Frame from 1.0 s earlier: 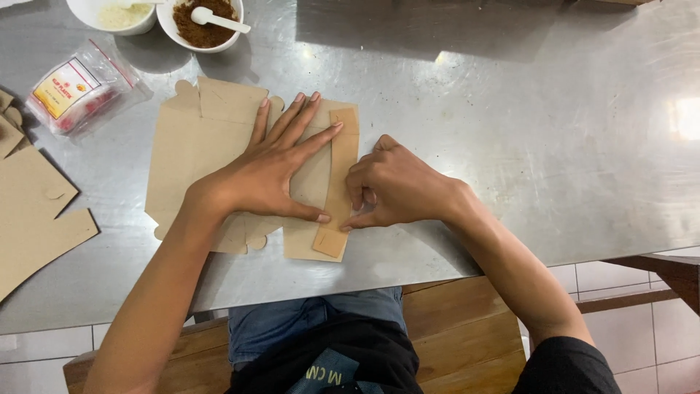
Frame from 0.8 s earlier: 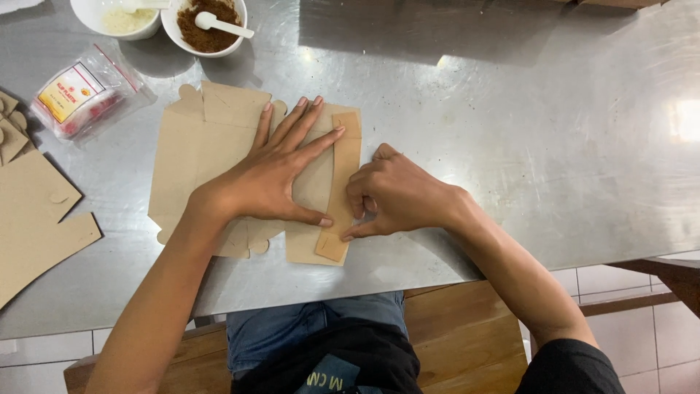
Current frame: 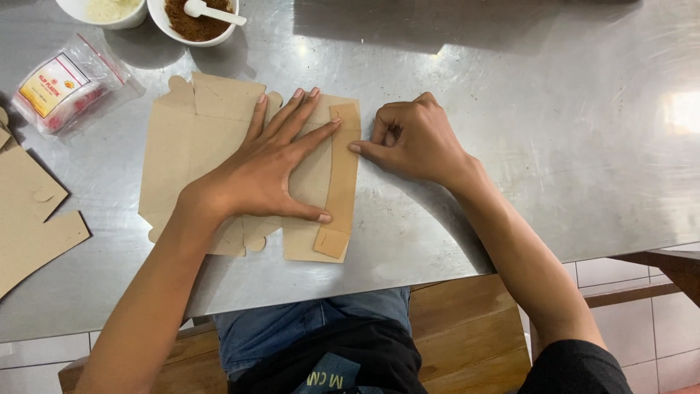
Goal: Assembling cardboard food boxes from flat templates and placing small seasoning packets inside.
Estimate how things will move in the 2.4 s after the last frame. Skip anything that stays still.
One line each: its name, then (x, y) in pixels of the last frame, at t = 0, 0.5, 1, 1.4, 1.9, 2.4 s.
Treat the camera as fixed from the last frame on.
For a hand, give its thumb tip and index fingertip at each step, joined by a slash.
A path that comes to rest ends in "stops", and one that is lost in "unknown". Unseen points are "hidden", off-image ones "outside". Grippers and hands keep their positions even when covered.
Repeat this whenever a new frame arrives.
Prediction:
left hand: (329, 226)/(340, 120) (329, 225)/(340, 120) (329, 226)/(340, 119) (336, 229)/(327, 97) (340, 225)/(322, 87) (323, 196)/(296, 69)
right hand: (351, 148)/(384, 150) (348, 161)/(382, 159) (349, 221)/(374, 200) (329, 179)/(377, 188) (350, 172)/(371, 182) (346, 165)/(379, 177)

